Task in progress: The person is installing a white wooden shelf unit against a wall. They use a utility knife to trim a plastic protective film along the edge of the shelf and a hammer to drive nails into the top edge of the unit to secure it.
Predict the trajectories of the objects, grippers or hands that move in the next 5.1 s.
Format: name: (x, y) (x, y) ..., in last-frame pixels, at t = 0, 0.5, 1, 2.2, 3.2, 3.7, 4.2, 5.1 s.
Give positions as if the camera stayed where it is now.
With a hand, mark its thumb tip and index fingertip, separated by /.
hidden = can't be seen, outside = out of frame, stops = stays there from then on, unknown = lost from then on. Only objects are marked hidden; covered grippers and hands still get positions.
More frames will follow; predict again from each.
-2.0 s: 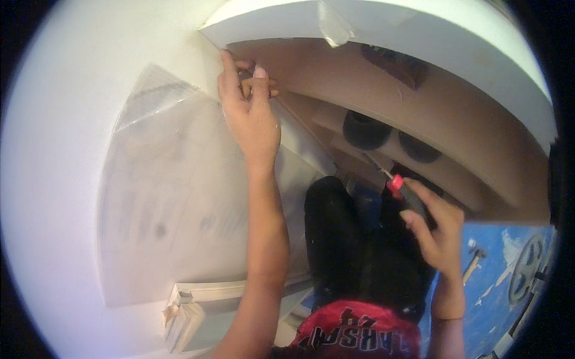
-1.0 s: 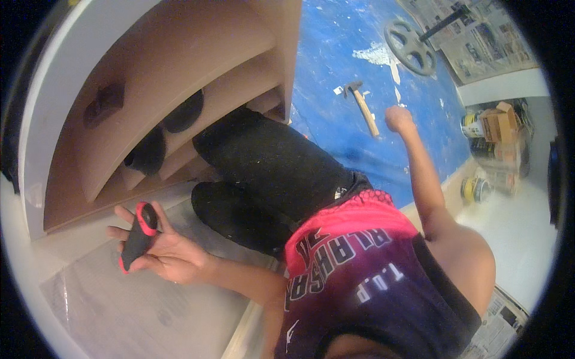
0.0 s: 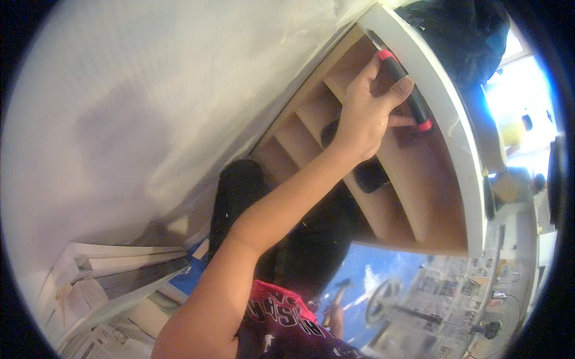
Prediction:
red and black utility knife: (399, 79) (406, 79) (410, 75) (421, 68) (423, 58) stops
claw hammer with wooden handle: (339, 296) (370, 321) (478, 322) (445, 27) outside (454, 3) (444, 4) (442, 19)
left hand: (409, 77)/(399, 59) (415, 73)/(408, 58) (419, 71)/(410, 52) (428, 55)/(424, 54) (427, 55)/(423, 50) (428, 54)/(423, 51) (427, 48)/(422, 51) (429, 54)/(425, 61)
right hand: (334, 305)/(331, 305) (362, 339)/(361, 336) (465, 335)/(476, 314) (457, 63)/(439, 21) (485, 42)/outside (479, 50)/(462, 6) (468, 48)/(452, 7) (459, 56)/(445, 19)

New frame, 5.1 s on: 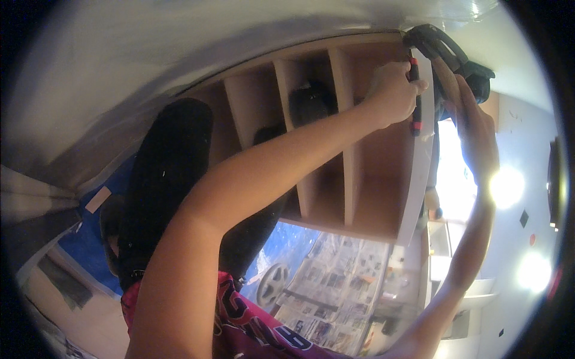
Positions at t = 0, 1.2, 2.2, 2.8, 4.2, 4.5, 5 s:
red and black utility knife: (415, 85) (416, 85) (420, 91) (414, 80) (418, 84) (413, 88) (325, 102)
claw hammer with wooden handle: (444, 74) (447, 81) (449, 85) (470, 86) (449, 81) (485, 112) (427, 240)
left hand: (427, 87)/(416, 89) (426, 87)/(414, 88) (429, 93)/(415, 94) (425, 88)/(415, 85) (427, 89)/(414, 87) (422, 96)/(412, 84) (336, 115)/(332, 90)
right hand: (451, 103)/(455, 79) (449, 106)/(458, 88) (446, 112)/(459, 93) (465, 123)/(476, 108) (450, 110)/(461, 86) (471, 154)/(483, 135) (416, 256)/(421, 237)

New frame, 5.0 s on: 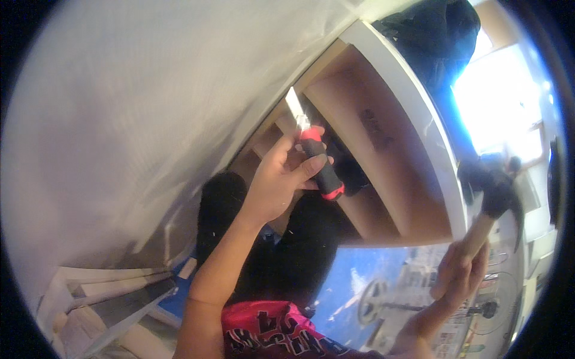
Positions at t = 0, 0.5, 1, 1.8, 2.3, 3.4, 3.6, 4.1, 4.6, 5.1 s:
red and black utility knife: (314, 148) (327, 124) (319, 133) (329, 62) (320, 57) (336, 48) (341, 49) (336, 46) (334, 50) (329, 101)
claw hammer with wooden handle: (479, 229) (361, 270) (332, 308) (310, 305) (331, 282) (307, 102) (308, 108) (302, 103) (303, 111) (346, 174)
left hand: (326, 158)/(320, 131) (333, 128)/(329, 108) (317, 118)/(321, 112) (319, 75)/(330, 59) (320, 66)/(322, 47) (333, 58)/(329, 41) (337, 57)/(331, 42) (333, 54)/(327, 39) (330, 60)/(325, 43) (334, 80)/(328, 77)
right hand: (466, 254)/(476, 225) (352, 287)/(353, 270) (320, 314)/(322, 311) (302, 310)/(307, 305) (319, 294)/(324, 282) (288, 104)/(288, 102) (290, 104)/(289, 99) (282, 102)/(285, 99) (286, 109)/(289, 105) (330, 177)/(330, 170)

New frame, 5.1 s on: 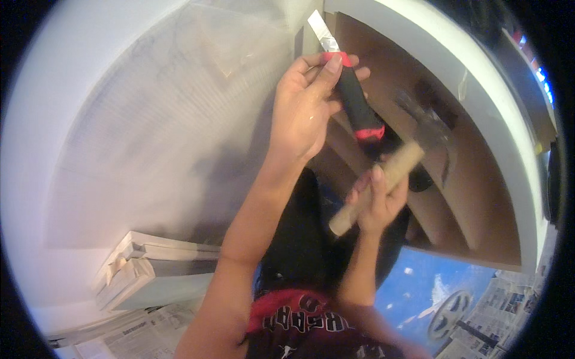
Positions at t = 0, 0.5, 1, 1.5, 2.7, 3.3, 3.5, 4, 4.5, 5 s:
red and black utility knife: (345, 81) (403, 51) (397, 46) (401, 45) (391, 46) (393, 47) (391, 36) (396, 50) (397, 78) (395, 43)
claw hammer with wooden handle: (400, 163) (456, 264) (474, 284) (513, 249) (377, 40) (385, 41) (376, 41) (380, 40) (458, 88) hidden
left hand: (335, 56)/(340, 55) (387, 32)/(383, 36) (389, 28)/(387, 34) (396, 27)/(393, 31) (393, 47)/(384, 31) (396, 47)/(384, 29) (393, 50)/(383, 32) (394, 43)/(381, 36) (382, 58)/(384, 59) (378, 19)/(382, 28)
right hand: (378, 167)/(383, 159) (425, 269)/(447, 251) (440, 291)/(465, 270) (473, 273)/(508, 233) (419, 80)/(415, 40) (426, 78)/(416, 35) (420, 80)/(413, 38) (423, 79)/(417, 42) (476, 149)/(488, 84) unknown

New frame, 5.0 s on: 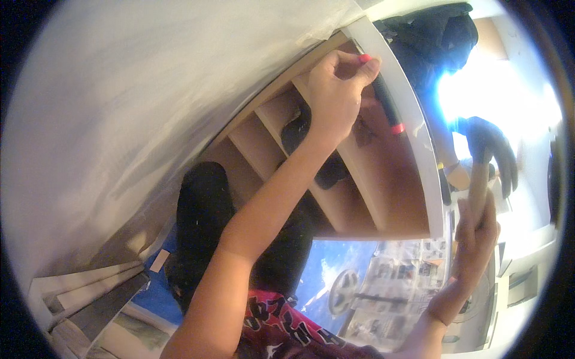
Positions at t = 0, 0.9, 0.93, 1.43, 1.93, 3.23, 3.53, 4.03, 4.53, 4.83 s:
red and black utility knife: (377, 83) (397, 84) (397, 80) (403, 69) (409, 65) (401, 65) (402, 64) (406, 66) stops
claw hammer with wooden handle: (479, 184) (412, 71) (412, 66) (419, 49) (429, 46) (434, 40) (420, 45) (422, 49) stops
left hand: (378, 62)/(370, 66) (387, 58)/(377, 62) (390, 59)/(380, 62) (395, 47)/(387, 54) (400, 45)/(391, 54) (392, 47)/(381, 52) (393, 47)/(382, 54) (398, 48)/(387, 57) stops
right hand: (464, 201)/(475, 188) (422, 91)/(421, 65) (421, 87)/(419, 61) (433, 73)/(431, 53) (444, 81)/(435, 62) (443, 76)/(445, 64) (430, 77)/(428, 53) (433, 82)/(436, 61) (436, 82)/(439, 62) (435, 83)/(439, 65)

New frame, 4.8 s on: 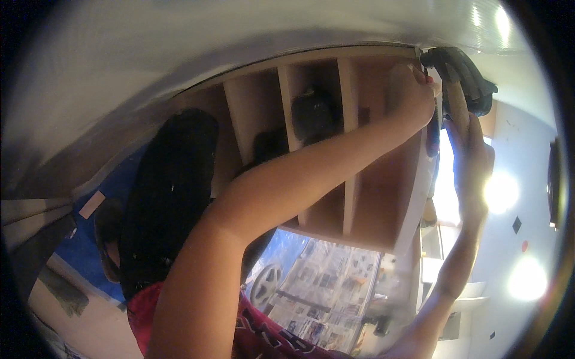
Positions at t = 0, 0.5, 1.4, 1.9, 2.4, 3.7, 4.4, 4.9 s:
claw hammer with wooden handle: (456, 99) (470, 102) (464, 103) (468, 104) (462, 106) (469, 106) (468, 110) (464, 106)
left hand: (438, 87)/(426, 88) (432, 89)/(420, 88) (430, 90)/(420, 90) (438, 93)/(427, 92) (436, 95)/(428, 97) (438, 95)/(427, 96) (437, 95)/(428, 99) (439, 97)/(426, 95)
right hand: (454, 126)/(460, 115) (465, 133)/(469, 122) (455, 125)/(460, 122) (462, 132)/(465, 123) (458, 128)/(461, 124) (463, 134)/(468, 130) (458, 134)/(462, 128) (459, 131)/(464, 125)

